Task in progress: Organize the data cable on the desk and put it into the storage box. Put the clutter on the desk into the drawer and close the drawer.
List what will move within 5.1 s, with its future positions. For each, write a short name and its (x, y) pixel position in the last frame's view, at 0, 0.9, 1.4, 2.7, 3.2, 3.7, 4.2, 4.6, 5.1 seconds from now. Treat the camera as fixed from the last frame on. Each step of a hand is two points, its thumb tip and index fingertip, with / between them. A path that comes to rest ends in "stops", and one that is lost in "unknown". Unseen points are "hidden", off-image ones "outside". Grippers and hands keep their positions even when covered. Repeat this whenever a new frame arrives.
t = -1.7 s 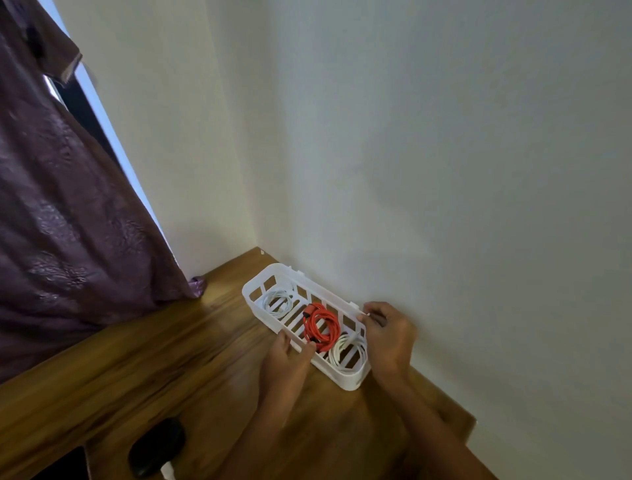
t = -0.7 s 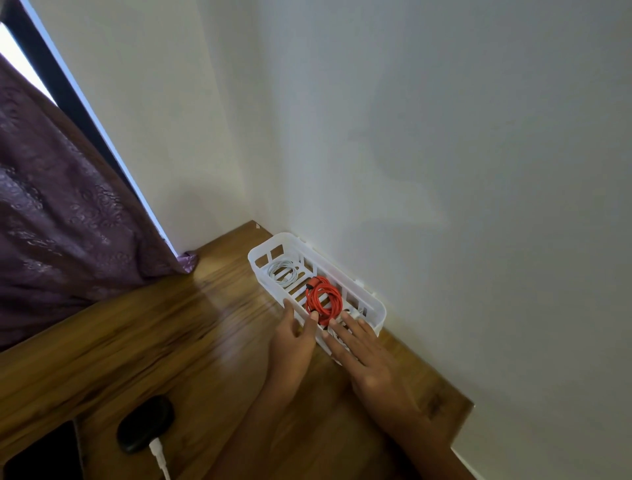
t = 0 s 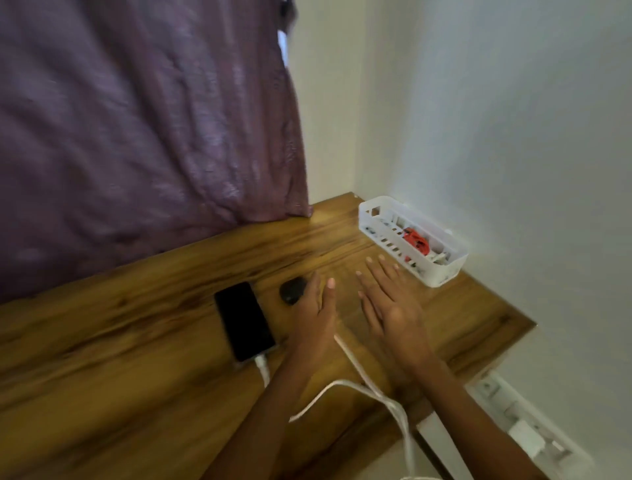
left hand: (332, 278)/(319, 265) outside outside unknown
right hand: (364, 291)/(360, 270) outside outside outside unknown

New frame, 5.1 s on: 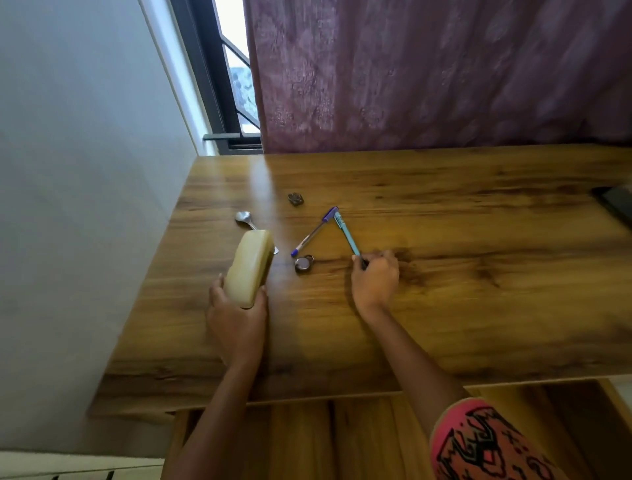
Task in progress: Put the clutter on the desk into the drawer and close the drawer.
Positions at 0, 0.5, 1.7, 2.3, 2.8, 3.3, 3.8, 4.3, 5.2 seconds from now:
cream glasses case: (249, 267) (250, 290) outside outside hidden hidden hidden outside outside
light blue pen: (348, 236) (369, 249) outside outside hidden hidden hidden outside outside
metal spoon: (250, 224) (250, 224) (250, 224) (250, 224) (250, 224) (250, 224) (249, 232) (294, 315) outside
small round metal cap: (303, 264) (303, 264) (303, 264) (303, 264) (303, 264) (318, 292) (334, 323) (357, 368) outside
left hand: (263, 286)/(219, 273) (268, 309)/(221, 300) outside outside (311, 359)/(290, 341) (268, 249)/(240, 242) (260, 240)/(253, 245) (294, 337)/(287, 339) outside
right hand: (358, 253)/(364, 251) (382, 279)/(383, 279) outside outside (371, 340)/(370, 321) (290, 273)/(294, 249) (301, 285)/(298, 262) (347, 370)/(359, 351) outside

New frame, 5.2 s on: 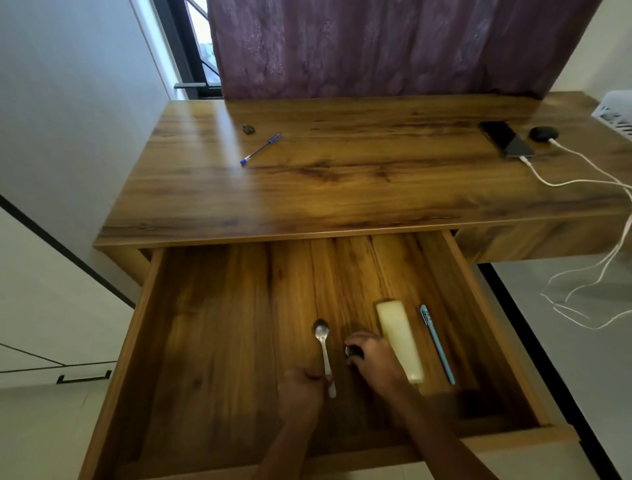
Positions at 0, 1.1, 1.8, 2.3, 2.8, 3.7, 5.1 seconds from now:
wooden desk drawer: (311, 356) (311, 356) (311, 356) (311, 356) (311, 356) (311, 356) (313, 303)
metal spoon: (325, 356) hidden hidden (320, 341) stops
clear ballpoint pen with blue cap: (261, 149) (261, 149) (269, 136) (276, 178) (254, 342) (262, 392) (262, 392)
small dark hair clip: (248, 129) (248, 129) (246, 140) (247, 208) (216, 348) hidden (230, 279)
left hand: (330, 373)/(328, 376) (236, 135)/(234, 128) (250, 135)/(240, 125) (250, 205)/(245, 190) (220, 354)/(202, 337) (242, 364)/(217, 330) (292, 449)/(257, 393)
right hand: (349, 349)/(342, 331) (254, 139)/(262, 132) (271, 146)/(276, 143) (283, 188)/(281, 194) (259, 342)/(261, 340) (278, 350)/(279, 356) (319, 460)/(367, 380)

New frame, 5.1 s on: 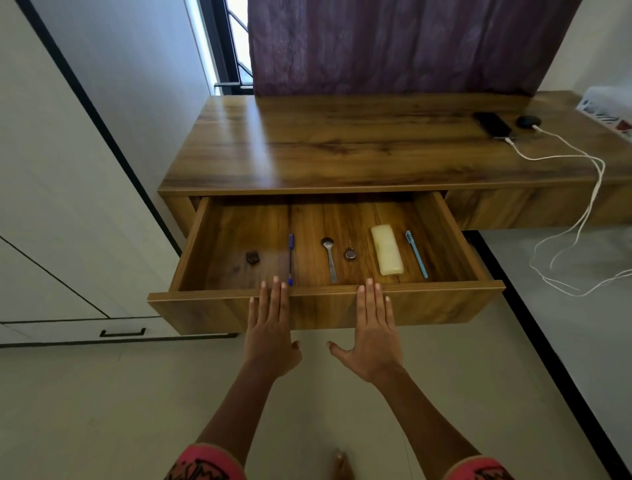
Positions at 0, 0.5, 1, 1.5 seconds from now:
left hand: (305, 335)/(281, 281) (303, 295)/(284, 236) (306, 259)/(287, 206) (302, 221)/(287, 210)
right hand: (326, 342)/(365, 288) (322, 284)/(353, 236) (318, 240)/(345, 207) (319, 219)/(350, 197)

